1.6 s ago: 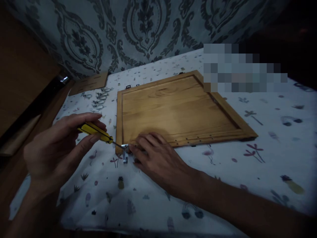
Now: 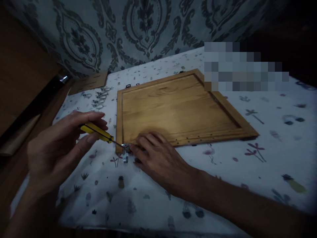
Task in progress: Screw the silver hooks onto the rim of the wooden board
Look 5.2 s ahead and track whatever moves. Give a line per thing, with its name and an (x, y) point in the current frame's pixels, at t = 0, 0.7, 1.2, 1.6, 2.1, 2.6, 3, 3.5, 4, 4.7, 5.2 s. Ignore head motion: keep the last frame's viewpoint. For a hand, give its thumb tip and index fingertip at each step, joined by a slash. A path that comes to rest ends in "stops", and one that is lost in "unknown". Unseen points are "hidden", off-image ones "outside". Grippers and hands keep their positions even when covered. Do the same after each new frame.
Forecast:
yellow and black screwdriver: (102, 134) (102, 133) (100, 129) (101, 129) (103, 132) (104, 129) (103, 129) (101, 128) (84, 136) (98, 132) (95, 133)
left hand: (101, 134)/(104, 114) (104, 131)/(93, 113) (100, 128)/(87, 110) (102, 129)/(90, 112) (109, 135)/(94, 118) (104, 129)/(102, 112) (109, 131)/(103, 113) (106, 128)/(97, 111) (88, 132)/(70, 119) (105, 130)/(82, 121) (101, 133)/(79, 122)

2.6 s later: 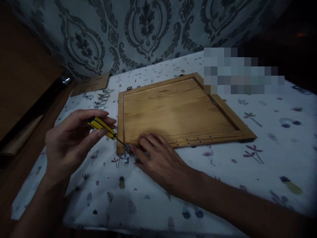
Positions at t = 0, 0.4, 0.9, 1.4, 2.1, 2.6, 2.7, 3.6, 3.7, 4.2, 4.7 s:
yellow and black screwdriver: (106, 130) (106, 130) (104, 129) (88, 137) (101, 133) (98, 134) (98, 134) (99, 134) (100, 134) (100, 135) (101, 136)
left hand: (107, 130)/(105, 113) (111, 132)/(107, 114) (109, 129)/(101, 112) (92, 133)/(75, 121) (108, 131)/(87, 122) (103, 134)/(84, 123) (104, 134)/(84, 123) (104, 135)/(85, 122) (104, 134)/(86, 122) (108, 136)/(86, 125) (107, 141)/(90, 126)

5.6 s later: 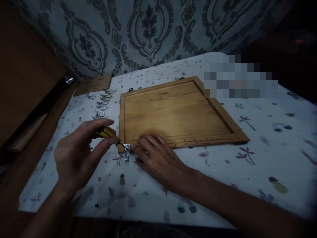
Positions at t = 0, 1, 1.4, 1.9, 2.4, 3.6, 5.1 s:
yellow and black screwdriver: (111, 136) (113, 135) (109, 136) (104, 136) (113, 131) (113, 126) hidden
left hand: (115, 137)/(112, 122) (116, 136)/(119, 118) (111, 136)/(113, 117) (108, 137)/(102, 121) (115, 152)/(105, 131) (128, 158)/(127, 146) (127, 156)/(125, 149)
right hand: (136, 157)/(131, 147) (135, 159)/(131, 147) (135, 160)/(131, 149) (121, 145)/(111, 126) (110, 141)/(103, 122) (105, 127)/(102, 121) (67, 95)/(90, 148)

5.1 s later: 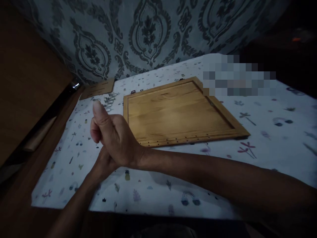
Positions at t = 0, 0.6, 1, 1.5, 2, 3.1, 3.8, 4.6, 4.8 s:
yellow and black screwdriver: hidden (129, 138) (125, 121) (124, 124) (122, 126) (118, 127) (122, 121) stops
right hand: (84, 94)/(100, 140) (116, 151)/(120, 149) (112, 124)/(129, 122) (114, 128)/(127, 125) (112, 133)/(129, 125) (114, 134)/(122, 128) (110, 121)/(127, 122) (113, 125)/(129, 125) (113, 127)/(130, 125)

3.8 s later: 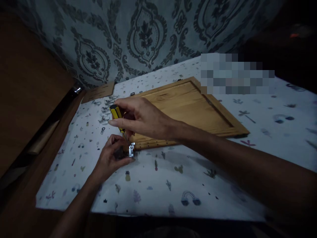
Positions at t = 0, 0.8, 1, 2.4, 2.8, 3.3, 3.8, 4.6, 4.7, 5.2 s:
yellow and black screwdriver: (119, 122) (120, 124) (119, 124) (118, 130) (115, 132) (121, 131) (114, 133) (121, 123) (120, 123) (119, 128)
right hand: (108, 122)/(124, 123) (111, 126)/(127, 126) (111, 128)/(127, 126) (111, 140)/(121, 132) (110, 140)/(125, 134) (112, 142)/(116, 139) (106, 144)/(124, 136) (111, 129)/(130, 127) (110, 129)/(130, 127) (111, 136)/(126, 129)

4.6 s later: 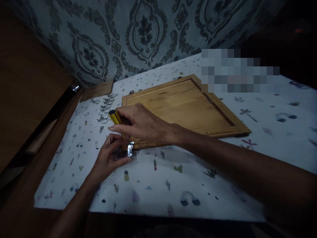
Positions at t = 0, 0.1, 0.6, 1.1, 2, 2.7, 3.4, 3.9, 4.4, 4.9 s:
yellow and black screwdriver: (118, 122) (118, 122) (117, 127) (115, 127) (116, 126) (115, 120) (115, 126) (113, 130) (115, 128) (112, 135)
right hand: (108, 128)/(128, 126) (107, 128)/(127, 126) (109, 135)/(124, 128) (108, 136)/(125, 129) (108, 135)/(126, 128) (106, 127)/(125, 125) (107, 132)/(125, 129) (107, 139)/(123, 134) (111, 135)/(125, 133) (107, 145)/(119, 136)

